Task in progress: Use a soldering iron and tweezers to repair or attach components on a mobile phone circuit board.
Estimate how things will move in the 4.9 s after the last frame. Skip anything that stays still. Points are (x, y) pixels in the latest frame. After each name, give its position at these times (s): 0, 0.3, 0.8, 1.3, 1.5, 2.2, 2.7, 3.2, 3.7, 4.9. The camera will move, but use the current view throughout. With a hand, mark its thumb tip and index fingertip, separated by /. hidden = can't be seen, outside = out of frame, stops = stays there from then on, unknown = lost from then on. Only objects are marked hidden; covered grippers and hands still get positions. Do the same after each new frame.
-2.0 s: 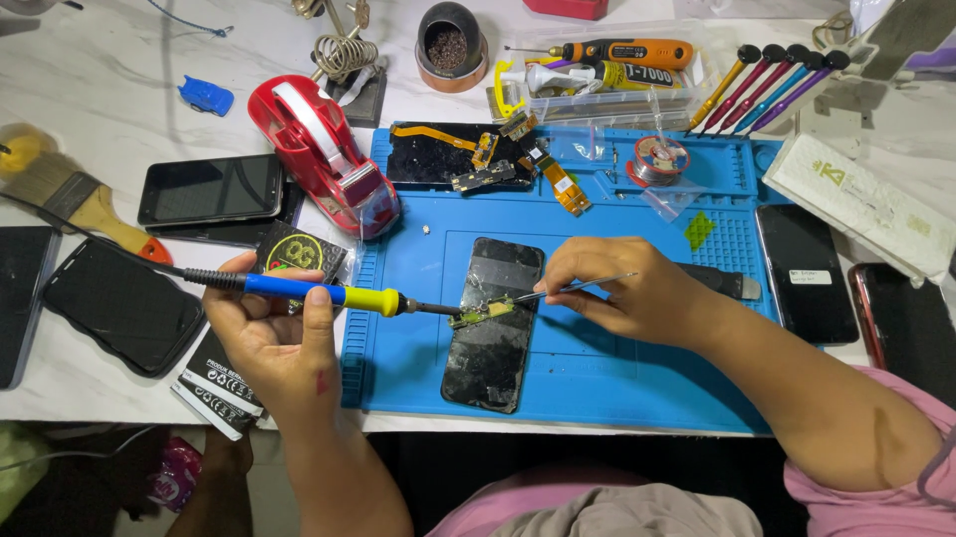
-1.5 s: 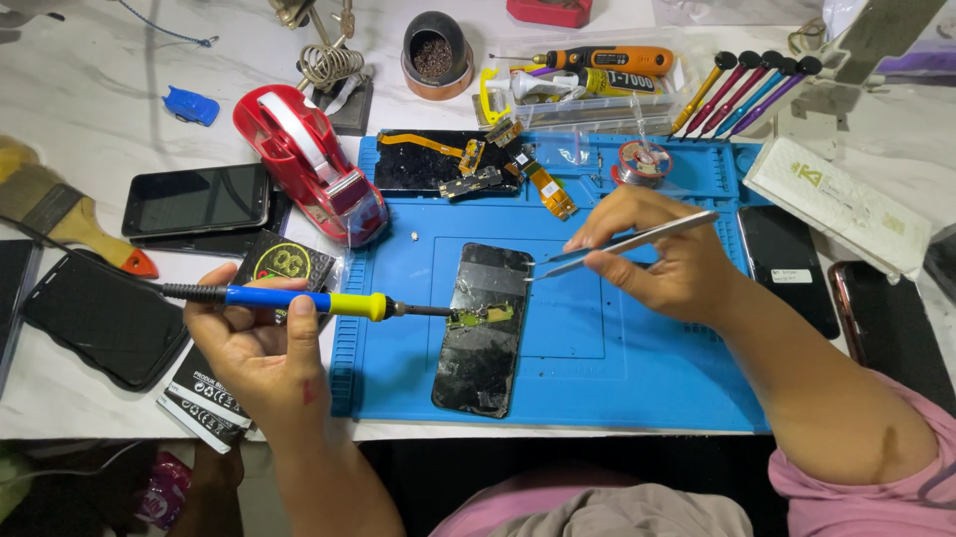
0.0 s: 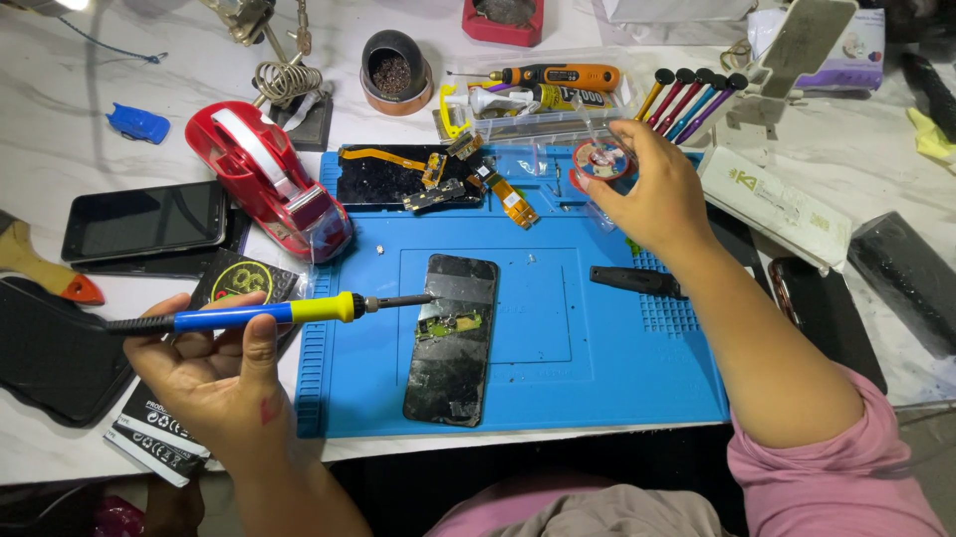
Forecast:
blue and yellow soldering iron: (269, 313) (263, 317) (262, 331) (273, 334) (271, 336) (278, 334) stops
metal tweezers: hidden hidden (547, 254) (505, 289) (499, 298) stops
red solder wire spool: (602, 164) (600, 157) (518, 261) (485, 289) (479, 294) stops
left hand: (263, 315)/(183, 306) (259, 317)/(177, 308) (256, 333)/(182, 320) (276, 330)/(202, 316) (274, 331)/(200, 317) (281, 330)/(207, 312) stops
right hand: (584, 180)/(611, 128) (584, 176)/(606, 131) (520, 287)/(511, 229) (489, 313)/(479, 261) (479, 315)/(475, 266) stops

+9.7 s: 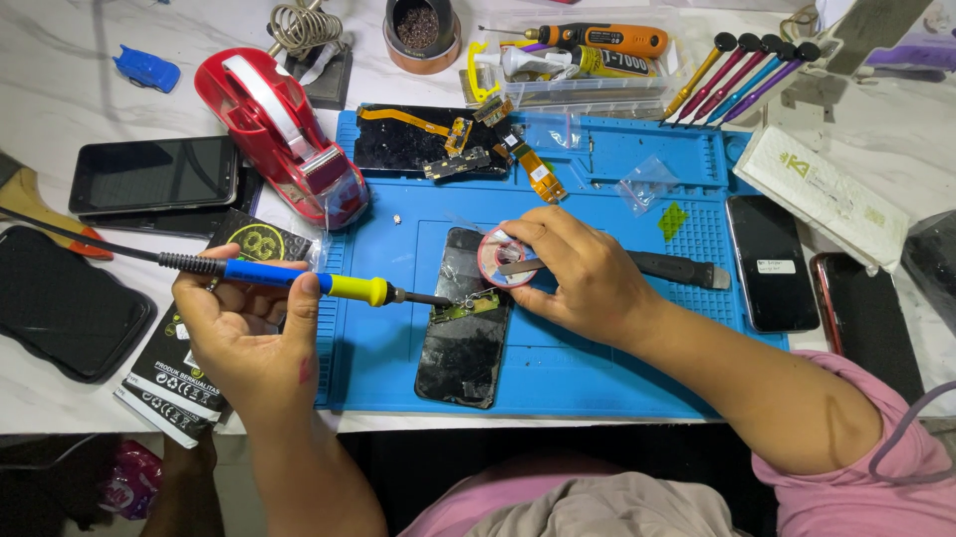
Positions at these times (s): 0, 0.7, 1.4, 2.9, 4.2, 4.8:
metal tweezers: (527, 265) (525, 268) (524, 271) (524, 273) (532, 267) (674, 111)
red solder wire spool: (508, 257) (506, 261) (505, 262) (505, 264) (508, 257) (663, 139)
right hand: (512, 283)/(508, 227) (512, 286)/(505, 233) (511, 289)/(505, 234) (511, 289)/(505, 237) (512, 286)/(507, 225) (649, 155)/(682, 125)

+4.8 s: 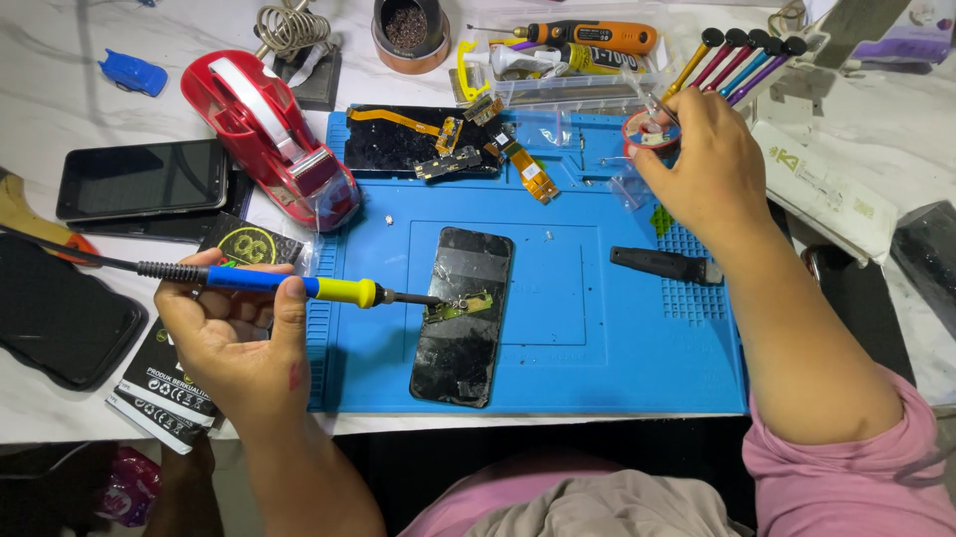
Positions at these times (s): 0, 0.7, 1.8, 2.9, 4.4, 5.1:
blue and yellow soldering iron: (291, 285) (282, 287) (267, 301) (272, 308) (273, 309) (281, 306)
metal tweezers: (662, 107) (670, 150) (535, 283) stops
red solder wire spool: (651, 136) (623, 165) stops
left hand: (295, 275)/(219, 262) (282, 277)/(206, 265) (273, 293)/(190, 277) (277, 298)/(197, 282) (279, 300)/(196, 284) (284, 298)/(208, 279)
right hand: (638, 152)/(670, 122) (661, 131)/(619, 157) (504, 305)/(515, 290) (505, 302)/(512, 291) (507, 311)/(515, 299) (505, 313)/(509, 301)

